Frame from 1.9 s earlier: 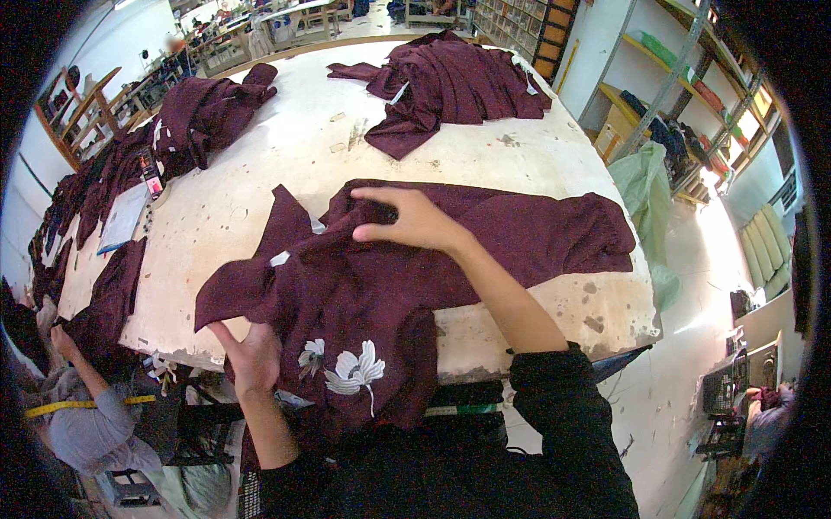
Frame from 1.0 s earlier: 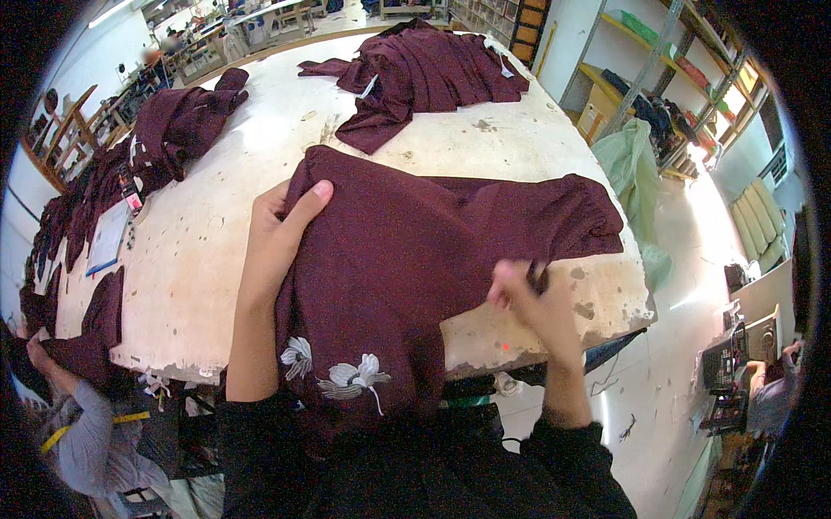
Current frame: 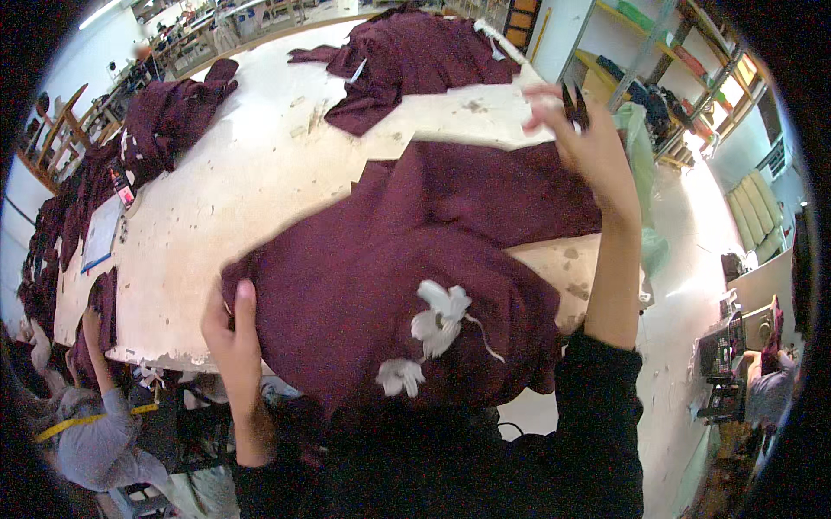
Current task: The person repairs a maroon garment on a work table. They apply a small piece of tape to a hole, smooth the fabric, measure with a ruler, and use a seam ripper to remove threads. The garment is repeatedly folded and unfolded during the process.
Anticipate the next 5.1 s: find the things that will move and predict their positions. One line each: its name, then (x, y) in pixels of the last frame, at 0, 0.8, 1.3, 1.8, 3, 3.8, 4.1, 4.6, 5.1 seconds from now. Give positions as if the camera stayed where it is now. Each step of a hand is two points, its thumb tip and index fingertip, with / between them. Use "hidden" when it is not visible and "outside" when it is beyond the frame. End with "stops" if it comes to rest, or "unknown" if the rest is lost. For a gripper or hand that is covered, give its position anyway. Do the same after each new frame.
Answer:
maroon garment with white flower embroidery: (409, 259) (393, 275) (403, 274) (399, 278) (410, 268) (409, 268) (406, 269) stops
black thread snips: (575, 108) (519, 277) (518, 254) (527, 247) (495, 334) (496, 318) (433, 362) (419, 366) (419, 360)
left hand: (241, 278)/(240, 258) (247, 333)/(244, 316) (273, 335)/(273, 319) (282, 322)/(269, 309) (338, 312)/(338, 290) (352, 327)/(328, 295) (356, 330)/(331, 297) (365, 332)/(338, 299) (361, 320)/(345, 294)
right hand: (535, 105)/(529, 104) (473, 283)/(474, 271) (477, 237)/(475, 248) (486, 237)/(490, 249) (452, 330)/(462, 295) (480, 323)/(495, 274) (416, 372)/(420, 334) (409, 375)/(409, 343) (411, 367)/(412, 338)

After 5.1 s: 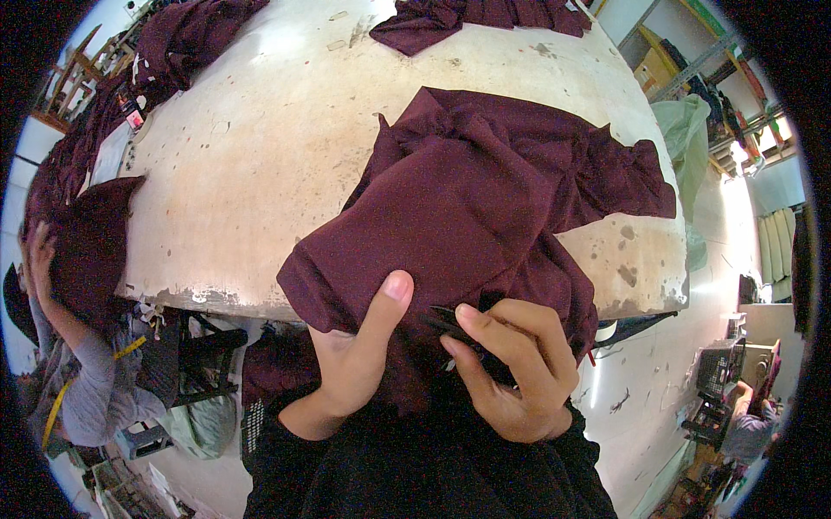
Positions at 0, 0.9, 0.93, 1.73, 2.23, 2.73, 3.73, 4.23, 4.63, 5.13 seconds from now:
black thread snips: (467, 335) (466, 338) (467, 338) (520, 328) (511, 326) (494, 323) (494, 327) (490, 325) stops
left hand: (401, 277)/(381, 240) (408, 281)/(389, 252) (408, 280)/(389, 251) (405, 280)/(372, 243) (385, 270)/(379, 244) (386, 273)/(373, 238) (393, 276)/(383, 242) (391, 283)/(370, 243) (395, 287)/(371, 242) (402, 285)/(379, 244)
right hand: (453, 338)/(466, 309) (451, 341)/(464, 318) (451, 339)/(464, 316) (497, 318)/(527, 305) (484, 323)/(512, 295) (474, 320)/(494, 292) (469, 319)/(491, 297) (474, 322)/(491, 309) (471, 321)/(488, 311) (474, 325)/(494, 322)

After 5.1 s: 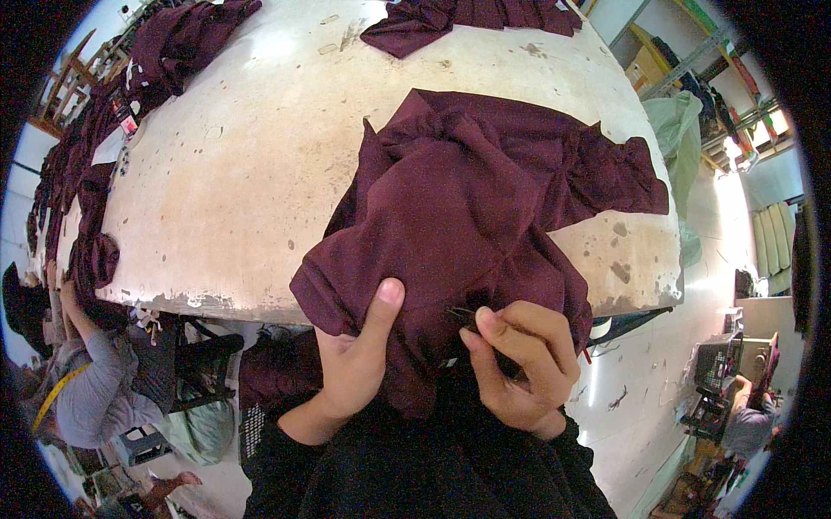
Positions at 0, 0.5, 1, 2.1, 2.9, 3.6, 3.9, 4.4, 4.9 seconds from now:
maroon garment with white flower embroidery: (454, 223) (455, 223) (455, 225) (452, 229) (466, 235) (495, 244) (498, 244) (495, 243) (509, 239)
black thread snips: (478, 324) (478, 328) (534, 348) (598, 253) (591, 227) (586, 239) (590, 243) (590, 243) (618, 274)
left hand: (393, 285)/(370, 246) (397, 287)/(374, 246) (402, 284)/(375, 244) (379, 293)/(348, 252) (228, 281)/(244, 285) (486, 237)/(459, 225) (477, 245)/(467, 225) (469, 273)/(492, 226) (487, 286)/(507, 229)
right hand: (466, 324)/(485, 320) (465, 333)/(489, 325) (460, 335)/(498, 295) (575, 216)/(578, 200) (553, 218)/(542, 221) (544, 232)/(528, 225) (536, 249)/(533, 231) (532, 246)/(534, 225) (589, 286)/(612, 225)

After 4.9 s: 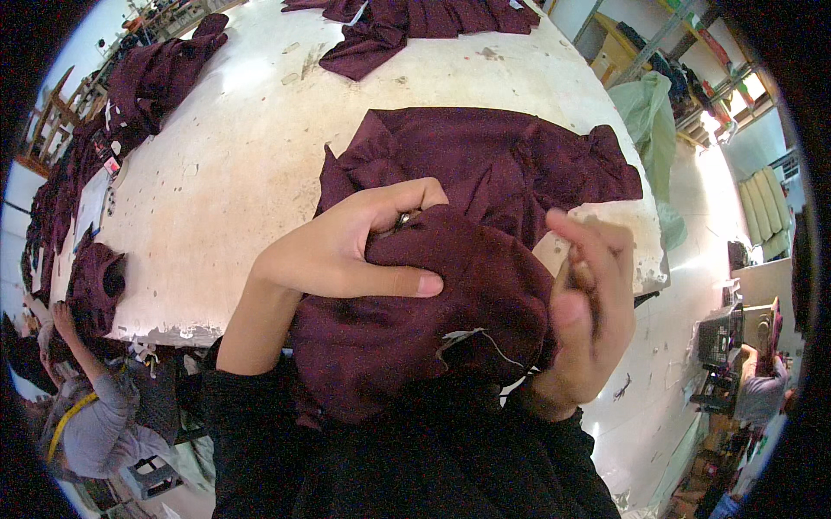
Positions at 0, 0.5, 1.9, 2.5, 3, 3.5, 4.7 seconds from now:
black thread snips: (569, 270) (495, 313) (501, 313) (498, 317) (501, 327) hidden (491, 320)
left hand: (437, 297)/(453, 240) (441, 297)/(450, 242) (448, 292)/(454, 253) (448, 307)/(459, 253) stops
right hand: (539, 286)/(556, 221) (481, 317)/(493, 282) (481, 320)/(494, 284) (474, 316)/(490, 288) (479, 323)/(494, 301) unknown

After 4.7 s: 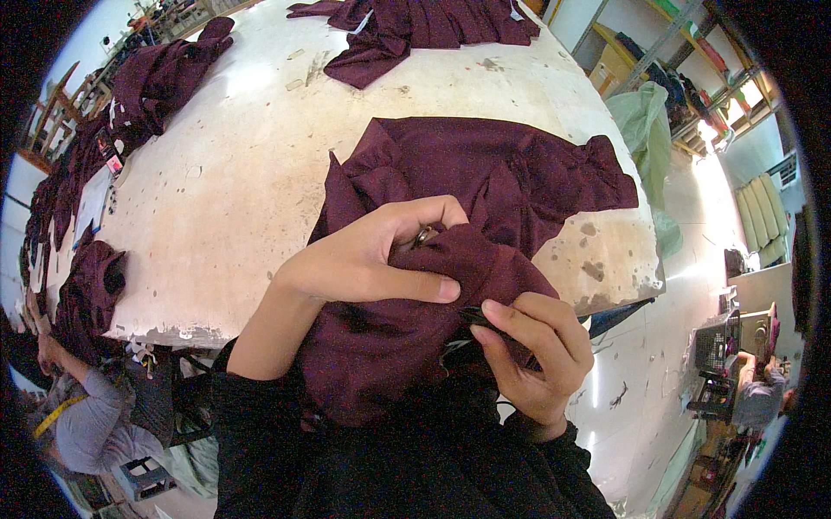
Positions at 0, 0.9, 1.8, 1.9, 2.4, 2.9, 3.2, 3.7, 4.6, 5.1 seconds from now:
black thread snips: (491, 323) (561, 272) (504, 339) (541, 323) (497, 330) (487, 331) (488, 333) (483, 337) (474, 339) (529, 341)
left hand: (454, 307)/(461, 256) (431, 306)/(449, 252) (441, 301)/(459, 249) (441, 298)/(458, 246) (437, 295)/(460, 242) (438, 299)/(459, 243) (438, 298)/(460, 242) (440, 301)/(462, 245) (441, 307)/(466, 248) (448, 290)/(463, 236)
right hand: (478, 328)/(488, 307) (528, 250)/(540, 251) (461, 327)/(488, 312) (487, 322)/(524, 295) (476, 330)/(497, 301) (470, 332)/(485, 306) (469, 333)/(484, 307) (467, 332)/(477, 315) (462, 337)/(470, 319) (468, 331)/(501, 296)

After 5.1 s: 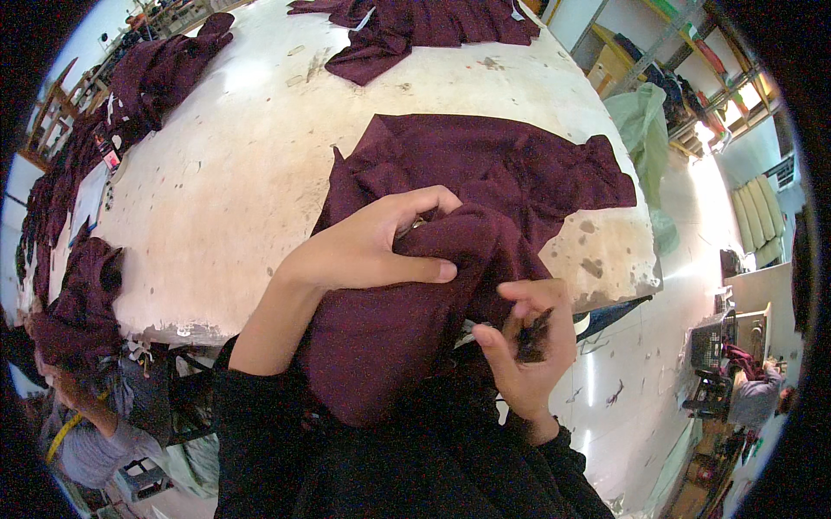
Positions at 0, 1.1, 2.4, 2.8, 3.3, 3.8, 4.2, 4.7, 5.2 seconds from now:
black thread snips: (532, 335) (491, 339) (563, 260) (568, 241) (521, 316) (493, 346) (628, 237) (557, 260) (591, 233)
left hand: (452, 285)/(466, 231) (451, 289)/(466, 237) (457, 302)/(474, 246) (465, 289)/(480, 236) (460, 288)/(477, 236) (459, 291)/(476, 240) (457, 285)/(462, 234) (442, 251)/(430, 167) (168, 232)/(160, 227)
right hand: (471, 325)/(504, 290) (457, 315)/(462, 295) (525, 239)/(530, 248) (538, 232)/(562, 196) (491, 318)/(513, 286) (476, 306)/(482, 290) (623, 206)/(625, 210) (566, 230)/(578, 190) (571, 217)/(567, 200)

